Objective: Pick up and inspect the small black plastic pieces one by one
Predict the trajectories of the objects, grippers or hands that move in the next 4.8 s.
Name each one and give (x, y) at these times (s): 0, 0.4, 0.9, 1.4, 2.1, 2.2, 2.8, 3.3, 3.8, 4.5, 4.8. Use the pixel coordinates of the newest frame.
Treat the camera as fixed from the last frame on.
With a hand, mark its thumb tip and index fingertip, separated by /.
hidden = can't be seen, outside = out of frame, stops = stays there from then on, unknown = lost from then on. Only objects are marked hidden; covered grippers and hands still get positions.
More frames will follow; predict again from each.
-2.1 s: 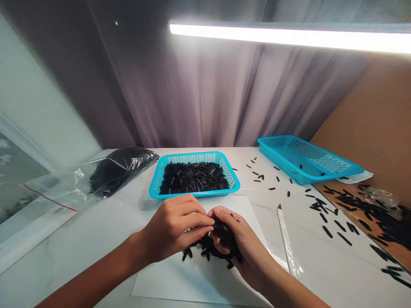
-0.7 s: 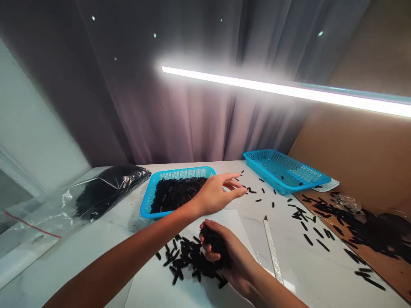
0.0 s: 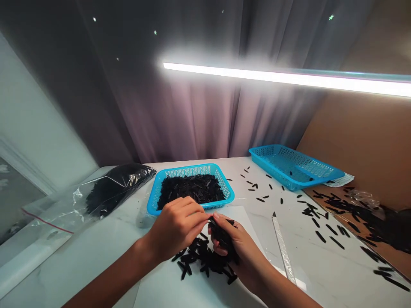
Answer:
left hand: (206, 220)/(210, 221) (205, 218)/(207, 216) (206, 216)/(207, 215) (208, 219)/(207, 217) (206, 217)/(210, 211) (205, 218)/(213, 213) (207, 218)/(207, 215) (200, 205)/(199, 194) (212, 224)/(212, 223) (210, 218)/(210, 216) (210, 219)/(209, 221)

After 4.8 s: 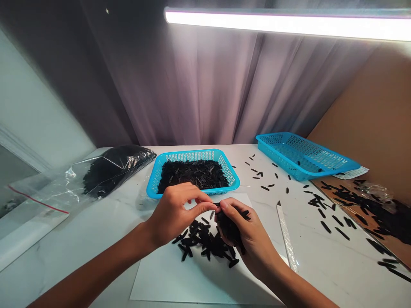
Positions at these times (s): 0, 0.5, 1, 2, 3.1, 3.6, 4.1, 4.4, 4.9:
left hand: (215, 206)/(214, 209) (213, 200)/(214, 213) (209, 199)/(207, 197) (214, 208)/(212, 205) (219, 218)/(215, 217) (209, 200)/(208, 198) (211, 202)/(210, 202) stops

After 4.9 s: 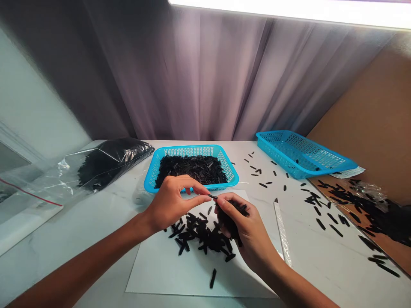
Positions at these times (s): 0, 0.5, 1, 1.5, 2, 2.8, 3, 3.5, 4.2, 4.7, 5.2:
left hand: (211, 198)/(210, 197) (214, 208)/(217, 201) (210, 199)/(212, 198) (208, 198)/(212, 198) (211, 201)/(215, 197) (208, 192)/(208, 194) (213, 199)/(212, 197) (210, 194)/(212, 177) (215, 219)/(217, 203) (212, 206)/(212, 201) (212, 208)/(215, 202)
right hand: (218, 196)/(216, 207) (218, 195)/(212, 205) (218, 195)/(213, 205) (215, 198)/(211, 202) (220, 194)/(216, 206) (220, 194)/(215, 205) (219, 195)/(215, 207) (220, 194)/(212, 200) (223, 193)/(217, 192) (213, 206)/(208, 200) (213, 203)/(215, 207)

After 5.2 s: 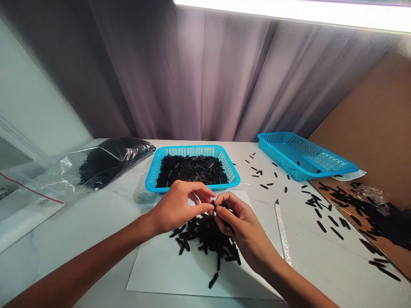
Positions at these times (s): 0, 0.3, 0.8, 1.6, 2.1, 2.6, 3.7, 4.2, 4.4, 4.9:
handful of black plastic pieces: (227, 219) (228, 220) (231, 220) (234, 212) (234, 217) (235, 216) (233, 219) stops
small black plastic piece: (214, 204) (214, 203) (214, 195) (216, 196) (216, 199) (215, 197) (215, 198) (216, 198) (217, 197) hidden
left hand: (214, 208)/(217, 202) (212, 205)/(214, 201) (215, 199)/(212, 196) (216, 199)/(213, 196) (214, 202)/(215, 199) (215, 201)/(215, 197) (214, 196)/(212, 194) (213, 198)/(214, 199) (211, 194)/(213, 200) (199, 177)/(199, 185)
right hand: (215, 203)/(217, 207) (216, 203)/(217, 205) (217, 195)/(218, 206) (219, 197)/(218, 201) (220, 196)/(218, 206) (220, 196)/(216, 195) (219, 197)/(216, 206) (221, 195)/(221, 212) (222, 195)/(222, 216) (222, 194)/(213, 205)

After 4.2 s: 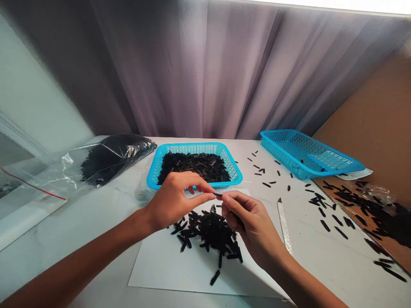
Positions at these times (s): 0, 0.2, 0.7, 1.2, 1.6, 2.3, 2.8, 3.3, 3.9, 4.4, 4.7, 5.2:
handful of black plastic pieces: (238, 219) (238, 218) (236, 218) (228, 224) (233, 216) (235, 218) (236, 218) (236, 211) (238, 206) (241, 204) stops
left hand: (215, 196)/(216, 197) (213, 192)/(215, 198) (201, 175)/(201, 183) (222, 223)/(227, 221) (217, 201)/(218, 199) (217, 194)/(219, 189) (216, 193)/(217, 189) (216, 193)/(218, 192) (216, 193)/(217, 194) (217, 192)/(219, 193) (215, 193)/(217, 188) (214, 192)/(215, 188)
right hand: (223, 193)/(223, 210) (225, 192)/(224, 214) (224, 191)/(215, 203) (227, 190)/(216, 198) (220, 196)/(214, 197) (221, 192)/(221, 208) (221, 192)/(221, 209) (219, 196)/(218, 201) stops

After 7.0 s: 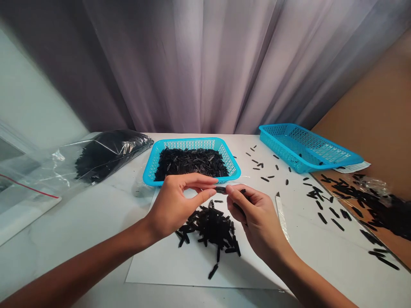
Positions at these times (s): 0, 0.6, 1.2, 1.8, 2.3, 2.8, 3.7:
handful of black plastic pieces: (240, 206) (243, 183) hidden hidden (238, 202) (240, 204) (233, 214)
small black plastic piece: (221, 190) (229, 170) hidden hidden hidden hidden hidden
small black plastic piece: hidden hidden hidden (223, 210) (218, 195) (219, 195) hidden
left hand: (217, 190)/(219, 181) (220, 194)/(222, 189) (217, 194)/(220, 181) (222, 212)/(229, 213) (217, 196)/(219, 193) (220, 198)/(219, 194) (221, 211)/(223, 204)
right hand: (227, 184)/(227, 201) (232, 167)/(235, 180) (236, 176)/(233, 184) (216, 217)/(232, 236) (220, 191)/(221, 204) (225, 188)/(229, 207) (230, 181)/(214, 203)

